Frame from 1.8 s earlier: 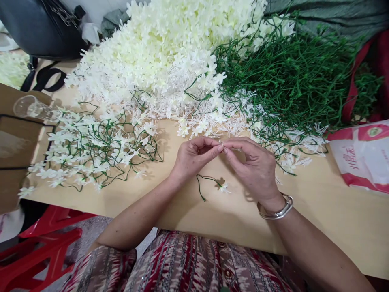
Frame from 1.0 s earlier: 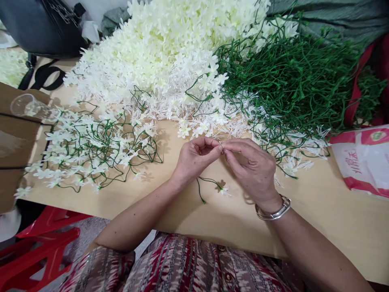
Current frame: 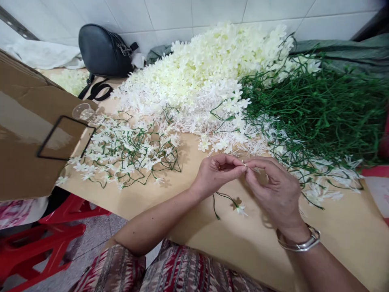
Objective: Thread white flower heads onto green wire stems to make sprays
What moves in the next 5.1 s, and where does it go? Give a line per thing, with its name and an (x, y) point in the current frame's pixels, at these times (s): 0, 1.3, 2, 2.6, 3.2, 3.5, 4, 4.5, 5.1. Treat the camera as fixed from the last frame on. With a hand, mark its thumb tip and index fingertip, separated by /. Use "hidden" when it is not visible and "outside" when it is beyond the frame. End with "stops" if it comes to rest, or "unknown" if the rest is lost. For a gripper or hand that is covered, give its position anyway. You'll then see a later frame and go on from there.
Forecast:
white flower head: (244, 165) (248, 163) (248, 163) (244, 160) (247, 162) (233, 155) (230, 148) (235, 155) (247, 162)
left hand: (254, 172)/(242, 169) (249, 165)/(244, 162) (250, 165)/(243, 165) (252, 166)/(239, 168) (252, 164)/(236, 166) (239, 153)/(223, 158) (234, 151)/(227, 149) (239, 159)/(235, 152) (248, 166)/(246, 162)
right hand: (245, 168)/(243, 168) (248, 163)/(244, 165) (250, 162)/(250, 162) (244, 168)/(240, 165) (264, 158)/(264, 162) (266, 158)/(261, 156) (239, 170)/(242, 167) (244, 166)/(243, 166) (246, 163)/(248, 166)

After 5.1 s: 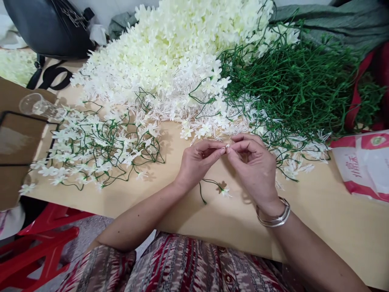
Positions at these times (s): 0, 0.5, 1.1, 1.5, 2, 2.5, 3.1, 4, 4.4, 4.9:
green wire stem with white flower: (211, 182) (211, 182) (211, 182) (211, 182) (211, 182) (211, 182) (211, 182) (211, 182) (211, 182) (225, 180)
white flower head: (227, 148) (225, 145) (226, 144) (229, 146) (220, 141) (227, 147) (229, 146) (227, 148) (252, 140) (252, 142)
left hand: (228, 151)/(227, 148) (228, 147)/(225, 145) (229, 146)/(223, 145) (231, 149)/(227, 147) (222, 141)/(216, 140) (227, 147)/(225, 147) (228, 148)/(227, 150) (228, 150)/(223, 148) (224, 180)/(227, 178) (228, 183)/(224, 182)
right hand: (227, 148)/(229, 152) (227, 147)/(229, 150) (227, 148)/(230, 152) (228, 147)/(233, 151) (226, 148)/(233, 150) (224, 148)/(234, 142) (227, 147)/(229, 148) (228, 150)/(226, 152) (253, 140)/(252, 140) (249, 141)/(252, 144)

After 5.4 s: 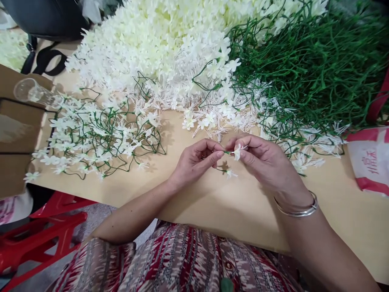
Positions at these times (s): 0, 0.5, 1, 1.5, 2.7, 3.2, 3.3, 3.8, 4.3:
green wire stem with white flower: (221, 161) (219, 164) (219, 166) (217, 169) hidden hidden hidden hidden hidden
white flower head: (238, 152) (229, 152) (227, 153) (225, 153) hidden hidden hidden hidden hidden
white flower head: hidden hidden hidden hidden hidden (219, 126) (222, 132) (230, 137) (233, 126)
left hand: (230, 155)/(223, 155) (229, 154)/(220, 156) (228, 155)/(221, 156) (230, 155)/(221, 157) (209, 125)/(207, 114) (216, 126)/(216, 126) (223, 134)/(217, 133) (232, 144)/(221, 146) (229, 138)/(226, 129)
right hand: (233, 151)/(231, 153) (226, 151)/(229, 152) (224, 154)/(226, 154) (222, 153)/(225, 152) (242, 140)/(240, 144) (251, 135)/(239, 131) (254, 133)/(245, 126) (235, 143)/(237, 144) (252, 134)/(251, 133)

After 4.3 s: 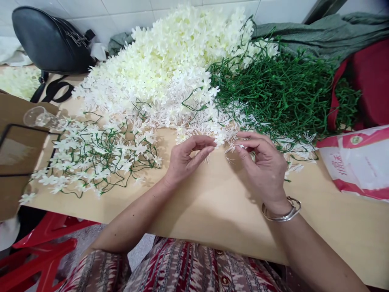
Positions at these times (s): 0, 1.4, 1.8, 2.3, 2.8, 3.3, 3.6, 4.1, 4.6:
white flower head: (219, 141) (225, 150) (223, 147) (224, 145) (222, 145) (221, 146) (220, 144) (221, 147) (227, 151)
left hand: (216, 151)/(214, 144) (223, 154)/(223, 155) (222, 151)/(219, 147) (222, 151)/(220, 148) (223, 150)/(219, 146) (220, 150)/(217, 149) (220, 146)/(212, 147) (224, 150)/(216, 151) (224, 154)/(225, 153)
right hand: (236, 147)/(235, 146) (221, 153)/(224, 160) (222, 151)/(225, 157) (222, 152)/(226, 154) (225, 149)/(226, 147) (219, 151)/(225, 153) (225, 149)/(231, 146) (223, 151)/(225, 152) (224, 152)/(224, 147)

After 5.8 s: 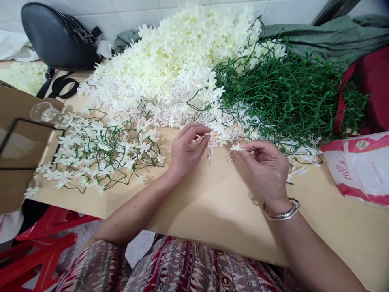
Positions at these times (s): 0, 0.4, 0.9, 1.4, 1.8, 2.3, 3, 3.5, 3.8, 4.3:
white flower head: (236, 148) (239, 148) (214, 167) (232, 148) (231, 148) (229, 147) (230, 148) (230, 148) (231, 148) (227, 150)
left hand: (210, 136)/(212, 134) (190, 129)/(193, 125) (196, 125)/(197, 119) (218, 142)/(220, 136) (206, 133)/(211, 133) (209, 134)/(215, 134) (202, 128)/(209, 128) (207, 132)/(210, 133) (207, 130)/(211, 129) (210, 128)/(214, 124)
right hand: (236, 150)/(240, 150) (240, 148)/(242, 148) (217, 169)/(215, 171) (232, 150)/(235, 150) (230, 149)/(232, 149) (231, 148)/(230, 150) (231, 150)/(230, 151) (232, 150)/(231, 150) (233, 148)/(233, 148) (227, 152)/(228, 153)

